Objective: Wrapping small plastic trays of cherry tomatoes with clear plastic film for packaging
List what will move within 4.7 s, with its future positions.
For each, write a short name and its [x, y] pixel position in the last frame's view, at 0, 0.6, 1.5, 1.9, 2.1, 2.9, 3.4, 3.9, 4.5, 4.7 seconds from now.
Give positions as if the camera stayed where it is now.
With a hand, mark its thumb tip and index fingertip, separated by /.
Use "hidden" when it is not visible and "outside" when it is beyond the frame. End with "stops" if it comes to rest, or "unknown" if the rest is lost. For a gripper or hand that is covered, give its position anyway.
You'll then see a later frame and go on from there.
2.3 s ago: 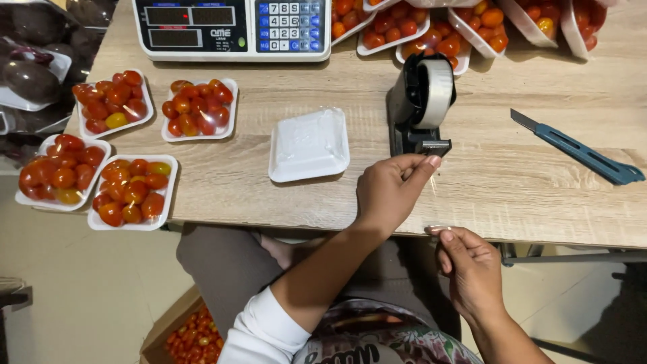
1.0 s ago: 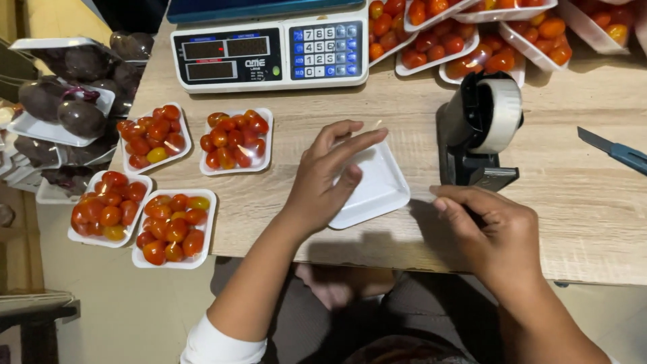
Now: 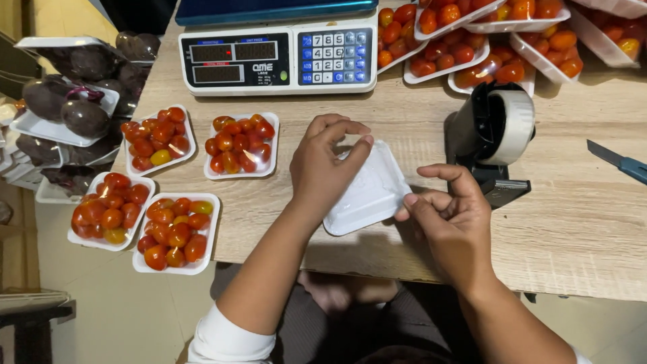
white foam tray of cherry tomatoes: [366, 188] [369, 188] [378, 191] [372, 192] [369, 192] [353, 198] [364, 186] [377, 172] stops
left hand: [369, 141]/[366, 135] [370, 152]/[368, 146] [386, 160]/[374, 143] [381, 162]/[353, 128] [376, 150]/[351, 125] [350, 150]/[340, 130] [336, 163]/[330, 145] [385, 198]/[368, 170] [492, 204]/[478, 182] [492, 206]/[480, 184]
right hand: [406, 197]/[418, 170] [410, 206]/[407, 187] [415, 208]/[407, 201] [416, 210]/[410, 202] [414, 212]/[409, 203] [413, 214]/[406, 198] [400, 228]/[412, 176] [483, 242]/[491, 227] [519, 178]/[515, 177] [538, 209]/[533, 205]

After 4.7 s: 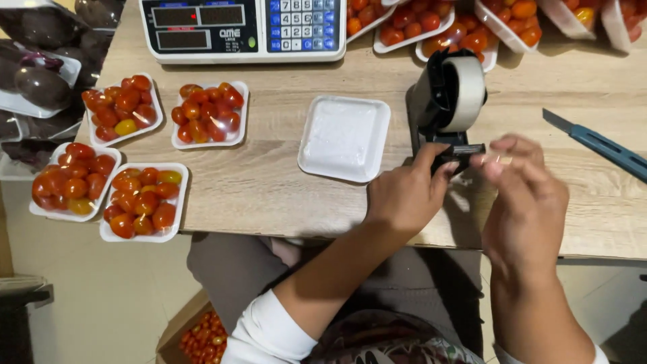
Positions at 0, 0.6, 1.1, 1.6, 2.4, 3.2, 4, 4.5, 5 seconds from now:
strip of clear tape: [491, 157] [483, 220] [468, 201] [461, 214] [333, 159] [326, 156] [334, 151] hidden hidden
left hand: [450, 167]/[441, 148] [450, 169]/[437, 152] [463, 168]/[467, 172] [453, 178]/[460, 184] [287, 180]/[299, 140] [301, 170]/[298, 142] [308, 170]/[297, 146] [374, 202]/[349, 143] [360, 169]/[315, 133]
right hand: [487, 165]/[483, 161] [484, 259]/[471, 251] [475, 242]/[460, 242] [478, 240]/[466, 244] [372, 150]/[390, 176] [355, 152]/[388, 174] [368, 146]/[396, 168] [369, 146]/[398, 171] [376, 150]/[393, 162]

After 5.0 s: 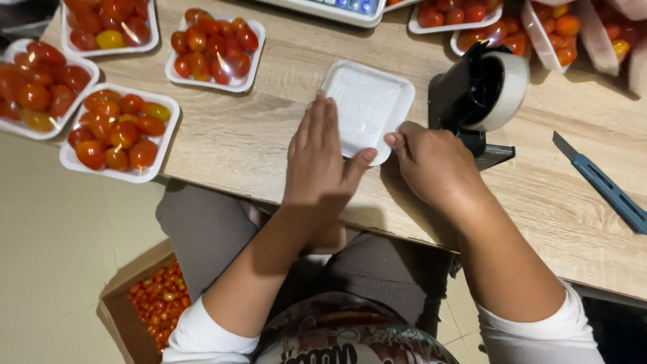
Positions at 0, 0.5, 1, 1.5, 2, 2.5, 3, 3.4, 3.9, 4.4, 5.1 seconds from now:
white foam tray of cherry tomatoes: [367, 110] [362, 99] [363, 86] outside outside outside outside hidden hidden hidden hidden
white foam tray of cherry tomatoes: [215, 51] [215, 51] [215, 51] [215, 51] [215, 51] [226, 58] [313, 61] [347, 119] [353, 122] [352, 129] [335, 125]
left hand: [374, 151]/[331, 101] [360, 139]/[315, 104] [328, 139]/[289, 85] [310, 152]/[312, 132] [311, 149]/[312, 135] [321, 153]/[320, 144] [311, 180]/[310, 160] [300, 137]/[272, 104] [325, 127]/[299, 78] [358, 96]/[321, 24] [463, 196]/[457, 140]
right hand: [391, 134]/[403, 152] [383, 110]/[400, 90] [359, 94]/[378, 51] outside outside [165, 47]/outside [286, 88]/[301, 17] [336, 178]/[347, 126] [389, 139]/[431, 91] [415, 158]/[430, 127] [507, 141]/[487, 145]

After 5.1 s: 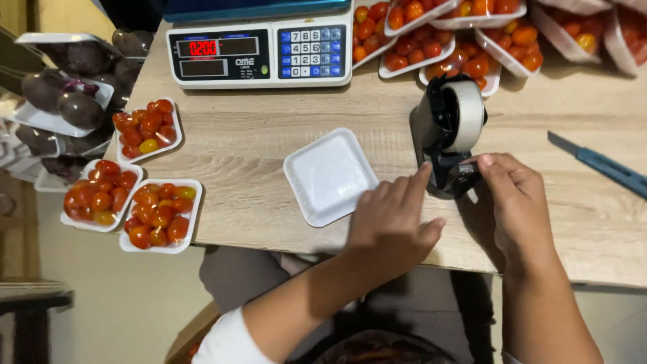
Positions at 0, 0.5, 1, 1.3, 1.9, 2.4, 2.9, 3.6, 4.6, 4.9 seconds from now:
strip of clear tape: hidden hidden [467, 239] [490, 240] [479, 223] [454, 247] [348, 158] [348, 163] [358, 167] hidden
left hand: [443, 220]/[431, 169] [461, 189]/[446, 171] [459, 190]/[443, 168] [447, 196]/[436, 181] [458, 192]/[472, 199] [430, 219]/[435, 204] [317, 134]/[322, 127] [325, 135]/[327, 134] [329, 141]/[336, 137] [325, 140]/[329, 132]
right hand: [482, 159]/[466, 165] [488, 154]/[485, 158] [499, 281]/[487, 288] [496, 281]/[486, 283] [498, 271]/[484, 272] [477, 272]/[463, 276] [378, 188]/[383, 207] [370, 196]/[375, 216] [375, 201]/[389, 211] [384, 196]/[391, 199]

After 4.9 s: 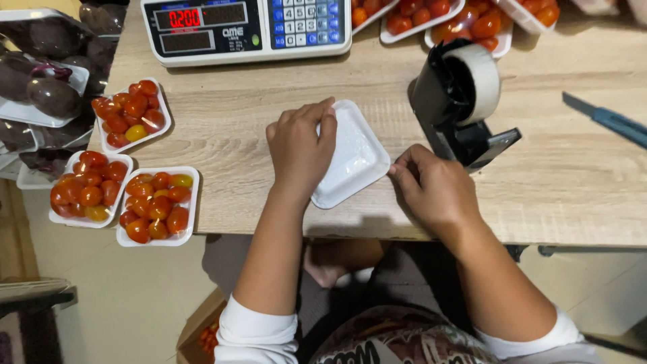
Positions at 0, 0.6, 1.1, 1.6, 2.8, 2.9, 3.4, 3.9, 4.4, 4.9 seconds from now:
white foam tray of cherry tomatoes: [347, 155] [327, 157] [327, 157] [327, 157] [327, 157] [327, 157] [327, 157] [327, 157] [329, 154] [332, 153]
strip of clear tape: hidden hidden hidden [515, 223] [485, 209] [487, 221] [336, 194] [303, 171] stops
left hand: [330, 112]/[333, 104] [483, 167]/[466, 151] [478, 164]/[460, 149] [475, 165]/[460, 146] [476, 172]/[479, 174] [482, 178]/[485, 172] [310, 200]/[310, 191] [278, 139]/[281, 138] [280, 139]/[285, 141] [284, 139]/[266, 125]
right hand: [394, 170]/[401, 173] [497, 126]/[488, 127] [546, 194]/[538, 198] [530, 261]/[520, 270] [500, 245]/[493, 249] [501, 244]/[492, 251] [367, 194]/[370, 209] [335, 199]/[340, 213] [330, 204]/[333, 211] [333, 210]/[340, 209]

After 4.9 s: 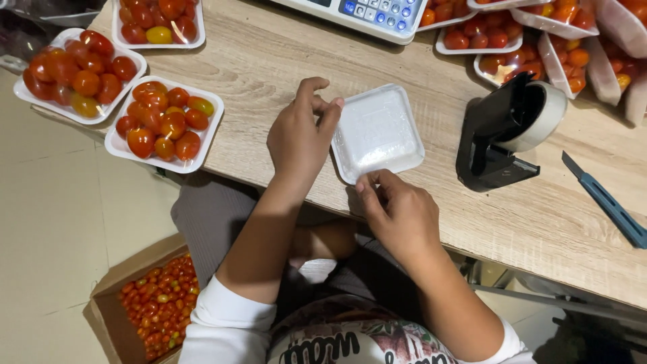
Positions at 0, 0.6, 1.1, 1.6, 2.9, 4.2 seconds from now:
white foam tray of cherry tomatoes: [376, 133] [381, 135] [387, 135] [384, 131] outside outside
white foam tray of cherry tomatoes: [165, 123] [165, 123] [165, 123] [165, 123] [165, 123] [230, 30]
left hand: [337, 102]/[322, 82] [380, 134]/[368, 92] [382, 135]/[367, 91] [389, 187]/[368, 86] [345, 152]/[339, 120] [350, 147]/[340, 141]
right hand: [365, 188]/[367, 190] [372, 188]/[368, 188] [381, 179]/[387, 193] [419, 157]/[448, 135] outside [230, 31]/outside

